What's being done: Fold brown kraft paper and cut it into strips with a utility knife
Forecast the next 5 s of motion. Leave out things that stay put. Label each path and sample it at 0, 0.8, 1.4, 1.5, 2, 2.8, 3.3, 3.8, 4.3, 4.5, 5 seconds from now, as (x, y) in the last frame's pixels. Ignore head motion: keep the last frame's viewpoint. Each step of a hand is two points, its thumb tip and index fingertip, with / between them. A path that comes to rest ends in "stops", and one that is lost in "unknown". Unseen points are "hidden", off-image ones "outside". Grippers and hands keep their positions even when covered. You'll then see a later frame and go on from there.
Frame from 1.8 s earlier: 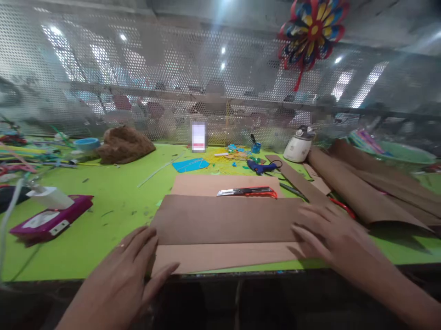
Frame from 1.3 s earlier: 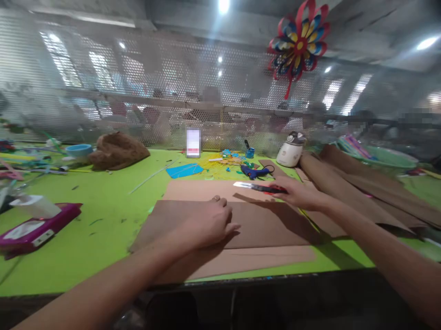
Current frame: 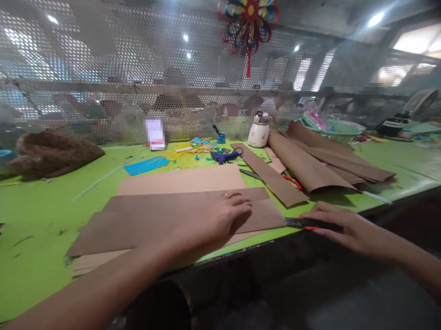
folded brown kraft paper: (187, 220) (183, 218) (180, 218) (180, 218) (180, 219) (178, 219) (180, 215) stops
red and black utility knife: (309, 224) (311, 227) (312, 233) (314, 236) (312, 239) (310, 241) (308, 236) (308, 243) (305, 245) (310, 257) (317, 273)
left hand: (249, 215)/(254, 214) (254, 216)/(262, 213) (257, 215)/(262, 210) (258, 216)/(262, 210) (258, 217)/(262, 211) (259, 216)/(264, 207) (248, 214)/(257, 208) (250, 212)/(257, 209) (251, 214)/(257, 213) (252, 219)/(259, 217) (252, 221)/(259, 218)
right hand: (316, 232)/(298, 219) (320, 234)/(300, 220) (316, 240)/(296, 224) (319, 242)/(300, 226) (316, 244)/(298, 229) (317, 248)/(302, 232) (313, 241)/(299, 227) (311, 248)/(296, 233) (306, 249)/(290, 234) (309, 260)/(292, 244) (320, 279)/(297, 253)

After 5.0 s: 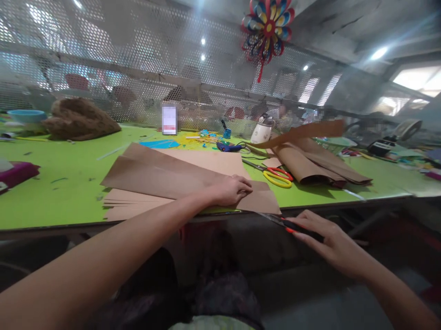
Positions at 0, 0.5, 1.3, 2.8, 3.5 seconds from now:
folded brown kraft paper: (189, 182) (190, 182) (209, 193) (178, 183) (174, 184)
red and black utility knife: (293, 226) (271, 219) (254, 220) (249, 210) (248, 210)
left hand: (247, 194)/(253, 194) (247, 194)/(253, 194) (243, 194)/(249, 194) (213, 193)/(216, 191) (200, 196)/(208, 196)
right hand: (295, 233)/(280, 218) (273, 224)/(264, 216) (257, 224)/(247, 216) (252, 214)/(243, 207) (249, 214)/(241, 207)

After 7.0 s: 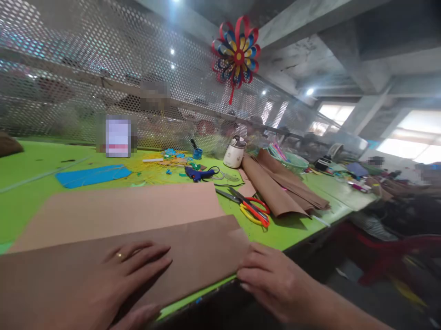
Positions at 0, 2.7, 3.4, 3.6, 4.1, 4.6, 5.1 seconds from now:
folded brown kraft paper: (131, 266) (113, 285) (127, 287) (130, 285) (125, 298) (127, 292) (128, 291)
red and black utility knife: (249, 208) hidden (283, 304) outside outside outside outside
left hand: (149, 306)/(171, 260) (166, 275)/(165, 260) (162, 276)/(163, 263) (164, 273)/(172, 253) (169, 303)/(172, 297) (162, 304)/(180, 276) (161, 302)/(180, 277)

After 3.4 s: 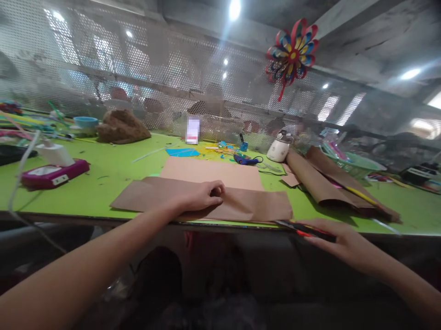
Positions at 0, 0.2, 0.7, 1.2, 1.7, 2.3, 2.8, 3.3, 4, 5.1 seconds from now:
folded brown kraft paper: (205, 201) (206, 202) (206, 203) (206, 202) (206, 202) (209, 204) (215, 206) (219, 205) (222, 207) (223, 209)
red and black utility knife: (305, 230) (288, 235) (275, 236) (273, 237) (256, 236) (224, 237) (222, 238) (249, 240) (235, 240) (178, 249)
left hand: (223, 202)/(223, 197) (223, 202)/(227, 195) (228, 211)/(227, 215) (223, 212)/(232, 208) (223, 211)/(231, 209) (223, 211)/(229, 208) (190, 200)/(191, 196) (201, 212)/(205, 204) (183, 212)/(194, 210) (183, 212)/(194, 210)
right hand: (305, 239)/(293, 223) (293, 243)/(281, 227) (279, 244)/(266, 226) (277, 245)/(264, 228) (258, 243)/(246, 227) (228, 243)/(218, 226) (227, 244)/(217, 227) (253, 245)/(240, 228) (240, 247)/(229, 230) (188, 255)/(178, 237)

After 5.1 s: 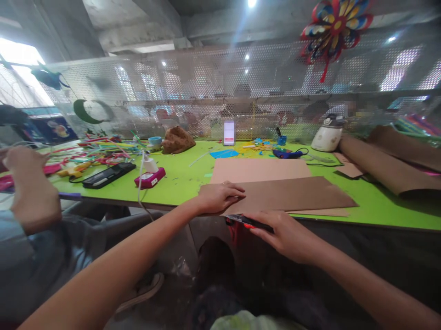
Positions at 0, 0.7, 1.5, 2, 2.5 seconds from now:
red and black utility knife: (249, 222) (233, 223) (220, 223) (226, 272) (337, 159)
left hand: (239, 199)/(247, 198) (240, 200)/(248, 198) (240, 200)/(248, 198) (240, 198)/(247, 197) (249, 215)/(252, 191)
right hand: (253, 230)/(240, 218) (237, 230)/(226, 219) (224, 230)/(215, 219) (243, 282)/(225, 264) (339, 166)/(337, 160)

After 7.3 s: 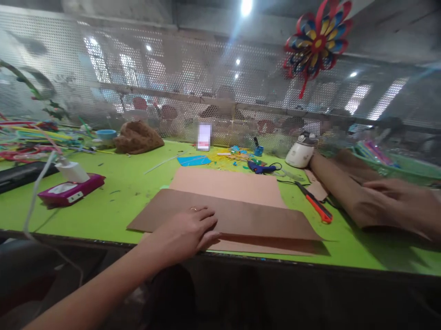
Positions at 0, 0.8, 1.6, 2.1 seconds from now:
folded brown kraft paper: (224, 219) (224, 209) (224, 206) (201, 222)
left hand: (218, 236)/(219, 226) (162, 200)/(177, 196) (175, 155)/(179, 149) (198, 155)/(201, 155)

